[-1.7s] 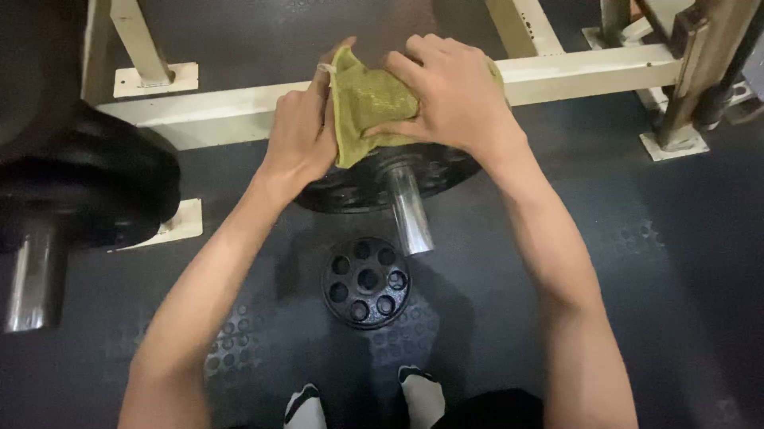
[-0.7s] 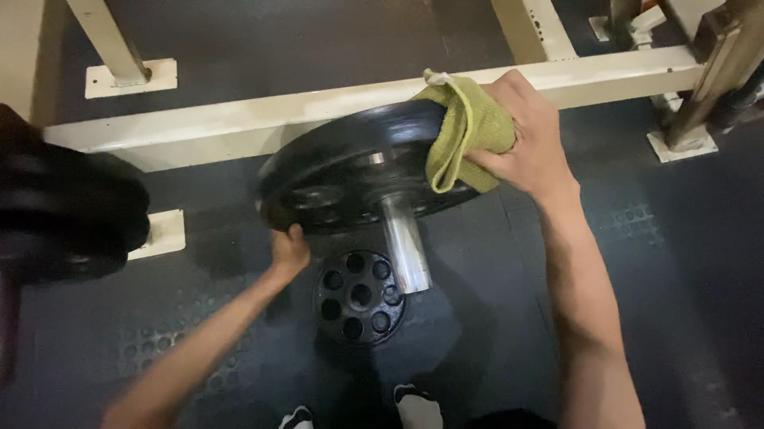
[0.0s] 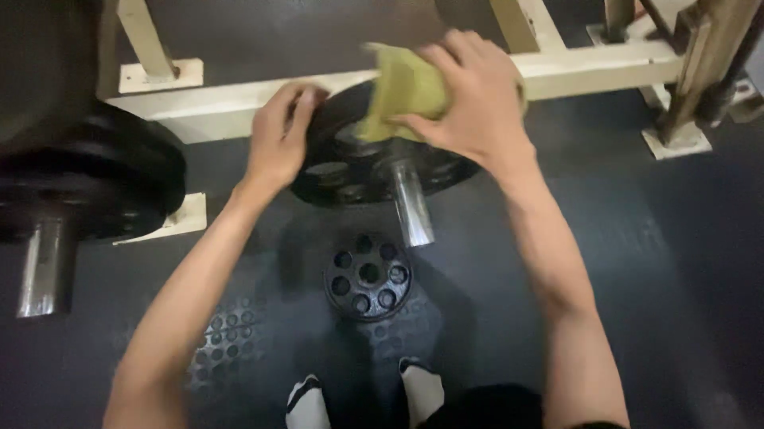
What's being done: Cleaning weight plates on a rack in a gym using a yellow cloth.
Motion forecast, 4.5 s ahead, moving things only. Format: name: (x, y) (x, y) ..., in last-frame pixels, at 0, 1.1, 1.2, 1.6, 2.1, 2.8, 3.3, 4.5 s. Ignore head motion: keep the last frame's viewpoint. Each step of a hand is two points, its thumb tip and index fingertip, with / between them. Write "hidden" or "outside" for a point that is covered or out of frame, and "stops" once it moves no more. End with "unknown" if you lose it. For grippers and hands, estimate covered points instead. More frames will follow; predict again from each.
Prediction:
yellow cloth: (412, 91) (455, 187) (448, 188) (496, 111) (412, 92) (503, 149) (426, 201) (517, 136)
large black weight plate: (389, 149) (384, 144) (388, 143) (401, 132) (396, 145) (381, 145) (354, 148) (390, 138)
left hand: (311, 92)/(321, 86) (354, 110)/(322, 120) (357, 107)/(327, 116) (345, 96)/(329, 102) (329, 134)/(312, 124) (283, 178)/(279, 149) (259, 200)/(249, 192) (346, 128)/(315, 116)
right hand: (400, 119)/(420, 52) (460, 184)/(453, 172) (456, 188)/(451, 172) (484, 118)/(494, 93) (394, 119)/(417, 54) (491, 146)/(502, 134) (458, 189)/(449, 181) (488, 143)/(521, 126)

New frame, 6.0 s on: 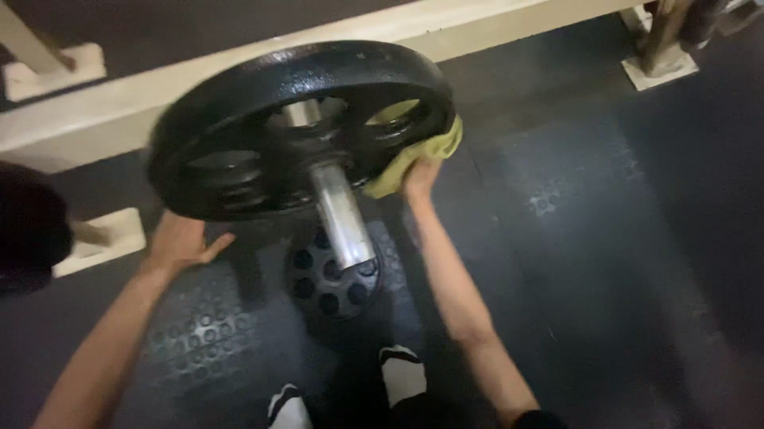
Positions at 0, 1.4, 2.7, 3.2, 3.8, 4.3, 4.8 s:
yellow cloth: (420, 154) (466, 92) (418, 174) (420, 149) (235, 105) (341, 52) (448, 61)
large black weight plate: (304, 133) (306, 113) (316, 140) (325, 122) (237, 170) (281, 136) (317, 118)
left hand: (229, 237)/(219, 197) (255, 107)/(216, 78) (232, 252)/(230, 253) (282, 219)/(287, 199) (310, 236)/(300, 203) (257, 221)/(259, 201) (206, 179)/(207, 155)
right hand: (424, 150)/(429, 136) (436, 99)/(475, 66) (422, 172)/(421, 154) (426, 147)/(432, 136) (240, 138)/(198, 42) (343, 66)/(343, 3) (441, 70)/(439, 60)

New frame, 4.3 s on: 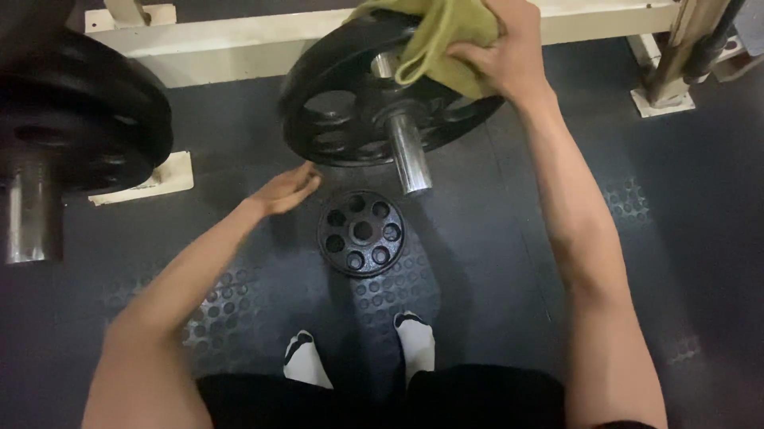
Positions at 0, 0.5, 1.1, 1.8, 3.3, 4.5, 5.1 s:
yellow cloth: (448, 38) (513, 64) (512, 91) (499, 75) (459, 133) (432, 150) (426, 172)
large black weight plate: (392, 95) (397, 95) (397, 92) (392, 62) (390, 52) stops
left hand: (319, 182)/(317, 167) (284, 137)/(282, 118) (259, 101)/(251, 52) (259, 83)/(218, 23) (430, 146)/(419, 112) (387, 125)/(355, 87) (432, 181)/(401, 120)
right hand: (445, 50)/outside (508, 70)/(502, 63) (488, 91)/(534, 65) (503, 50)/(545, 33) (493, 88)/(472, 82) (486, 106)/(483, 95) (440, 139)/(436, 128)

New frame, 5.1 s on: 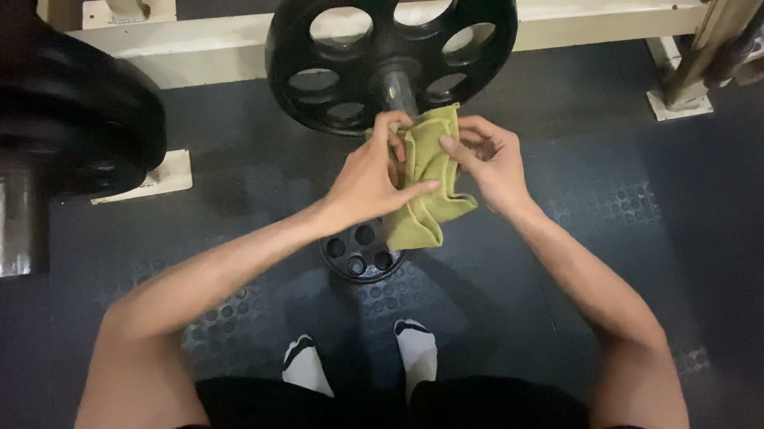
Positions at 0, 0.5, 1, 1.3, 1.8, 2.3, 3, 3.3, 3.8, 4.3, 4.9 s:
yellow cloth: (427, 176) (405, 178) (390, 212) (366, 245) (351, 223) (359, 265) (358, 246) (358, 244) (357, 247) (359, 248) (375, 252)
left hand: (434, 187)/(402, 120) (364, 155)/(364, 136) (278, 200)/(263, 190) (273, 262)/(271, 244) (270, 270)/(274, 265) (291, 334)/(294, 331) (285, 228)/(282, 225) (288, 219)/(282, 216) (303, 274)/(284, 272) (288, 282)/(277, 273) (314, 263)/(304, 261)
right hand: (444, 142)/(440, 129) (445, 150)/(451, 112) (482, 221)/(473, 199) (467, 234)/(456, 230) (451, 251)/(448, 244) (469, 296)/(456, 295) (424, 205)/(427, 202) (425, 203)/(430, 201) (415, 254)/(434, 246) (437, 261)/(444, 252) (431, 246)/(431, 247)

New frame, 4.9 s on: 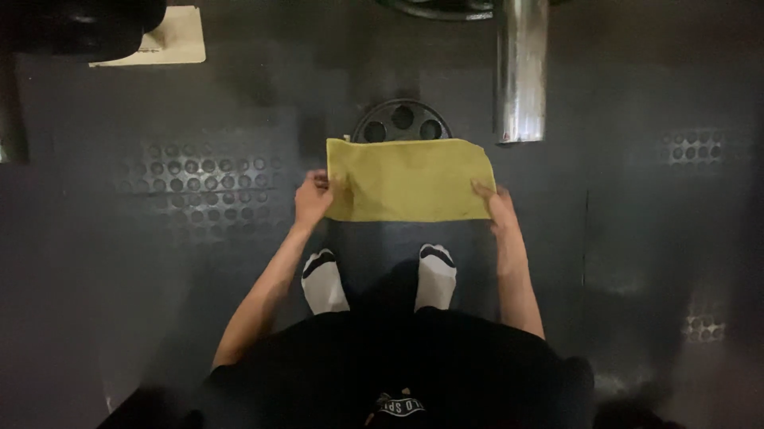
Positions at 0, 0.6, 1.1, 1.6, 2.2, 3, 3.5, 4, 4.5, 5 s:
yellow cloth: (408, 180) (460, 154) (412, 152) (410, 153) (414, 160) (523, 83) (494, 75) (503, 67) (504, 162) (501, 55)
left hand: (339, 182)/(328, 177) (385, 170)/(376, 134) (373, 155)/(372, 141) (374, 147)/(369, 125) (385, 157)/(376, 147) (458, 74)/(456, 5) outside outside/(509, 7) (505, 83)/(516, 115) outside
right hand: (474, 184)/(472, 183) (535, 155)/(533, 145) (385, 175)/(395, 142) (447, 160)/(471, 133) (453, 173)/(460, 160) (604, 119)/(622, 70) outside outside (533, 94)/(500, 93) outside

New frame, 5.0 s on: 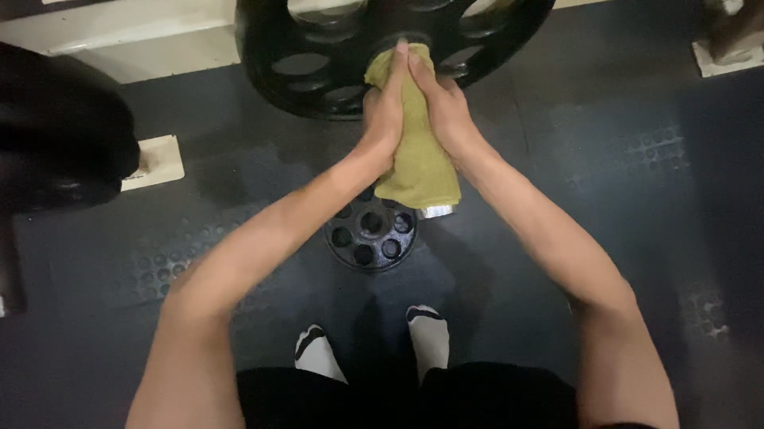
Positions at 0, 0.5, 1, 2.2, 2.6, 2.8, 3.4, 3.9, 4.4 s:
yellow cloth: (414, 131) (415, 123) (433, 213) (403, 182) (408, 165) (457, 251) (437, 248) (433, 301) (412, 332)
small black weight plate: (371, 224) (371, 224) (371, 224) (365, 219) (369, 221) (370, 234) (368, 239) (373, 274) (357, 288)
left hand: (398, 52)/(416, 71) (393, 50)/(413, 77) (424, 166)/(434, 157) (335, 237)/(312, 218) (331, 231)/(315, 212) (337, 216)/(332, 197) (343, 206)/(344, 193) (340, 272)/(343, 247) (290, 261)/(326, 257)
right hand: (418, 61)/(401, 71) (419, 57)/(394, 73) (442, 170)/(432, 159) (393, 189)/(394, 163) (392, 195)/(382, 170) (405, 229)/(418, 211) (399, 227)/(397, 200) (413, 281)/(420, 252) (386, 311)/(399, 299)

